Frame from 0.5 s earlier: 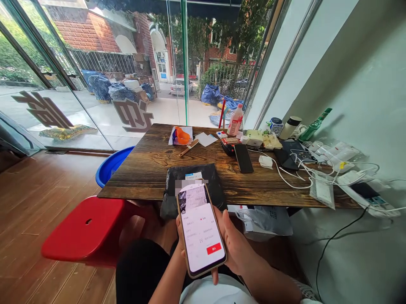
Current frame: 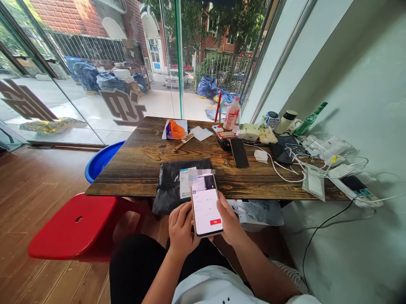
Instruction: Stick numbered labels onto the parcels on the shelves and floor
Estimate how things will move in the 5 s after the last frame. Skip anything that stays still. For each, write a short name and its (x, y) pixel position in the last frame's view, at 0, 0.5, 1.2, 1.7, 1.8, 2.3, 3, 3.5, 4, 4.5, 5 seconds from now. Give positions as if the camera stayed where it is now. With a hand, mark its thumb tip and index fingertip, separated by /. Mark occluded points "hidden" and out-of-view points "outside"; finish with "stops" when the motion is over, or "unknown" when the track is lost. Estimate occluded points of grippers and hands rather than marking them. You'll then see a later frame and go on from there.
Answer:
smartphone with lit screen: (206, 205) (226, 182) stops
left hand: (197, 223)/(197, 208) (205, 204)/(208, 191) (212, 198)/(209, 187) stops
right hand: (217, 198)/(208, 189) (232, 175)/(227, 175) (232, 196)/(238, 174) (227, 198)/(231, 178) (227, 199)/(230, 180) (228, 199)/(231, 181) (231, 201)/(232, 189) (232, 193)/(230, 183) (222, 199)/(234, 175) stops

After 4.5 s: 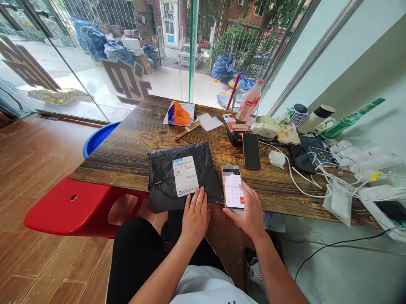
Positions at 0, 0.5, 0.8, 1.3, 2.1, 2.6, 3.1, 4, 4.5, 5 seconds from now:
right hand: (225, 208)/(240, 185) (225, 207)/(241, 185) (226, 208)/(240, 186) (239, 208)/(239, 195) (230, 206)/(245, 181) (227, 206)/(242, 183) (230, 206)/(240, 186) (232, 205)/(232, 190) (238, 204)/(235, 195) (245, 198)/(242, 189)

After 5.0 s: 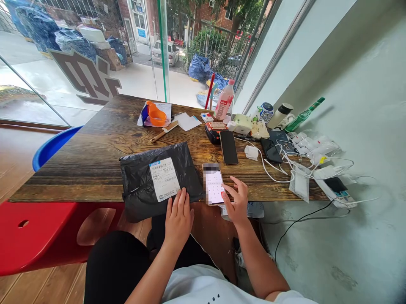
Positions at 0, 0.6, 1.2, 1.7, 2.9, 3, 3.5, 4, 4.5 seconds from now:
right hand: (224, 194)/(221, 185) (218, 204)/(215, 198) (211, 205)/(214, 193) (218, 200)/(217, 189) (224, 196)/(222, 187) (224, 195)/(222, 186) (220, 201)/(217, 192) (217, 201)/(219, 186) (214, 204)/(216, 186)

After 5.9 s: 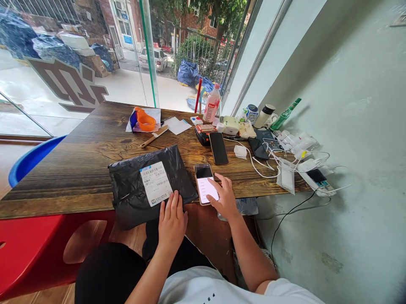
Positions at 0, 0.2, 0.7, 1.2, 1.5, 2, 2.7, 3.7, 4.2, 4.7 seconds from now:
right hand: (207, 195)/(208, 180) (209, 196)/(209, 181) (207, 204)/(204, 189) (205, 205)/(208, 187) (204, 206)/(206, 190) (202, 207)/(202, 188) (209, 207)/(206, 195) (205, 190)/(206, 173) (204, 190)/(205, 174) (214, 190)/(213, 176)

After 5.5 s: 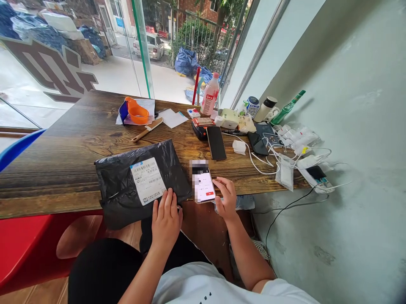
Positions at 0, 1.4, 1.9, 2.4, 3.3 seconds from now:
smartphone with lit screen: (203, 182) (201, 184) (156, 212) (148, 218) (123, 245)
left hand: (180, 207)/(176, 194) (170, 228)/(170, 210) (169, 233)/(171, 221) (169, 239)/(175, 229) (173, 266)/(176, 255)
right hand: (216, 197)/(213, 181) (201, 221)/(198, 194) (136, 275)/(138, 219) outside/(118, 232) outside/(118, 227)

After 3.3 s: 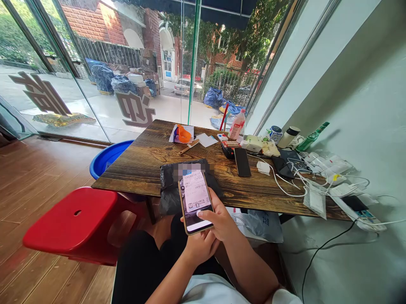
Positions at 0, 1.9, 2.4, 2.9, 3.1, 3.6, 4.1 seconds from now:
smartphone with lit screen: (196, 202) (235, 191) stops
left hand: (216, 235)/(217, 231) (182, 242)/(186, 236) (152, 240)/(142, 239) (147, 227)/(132, 232) stops
right hand: (198, 214)/(197, 189) (245, 185)/(242, 185) (234, 210)/(240, 178) (236, 210)/(233, 189) (238, 211)/(232, 192) (241, 201)/(234, 187) (248, 197)/(240, 185)

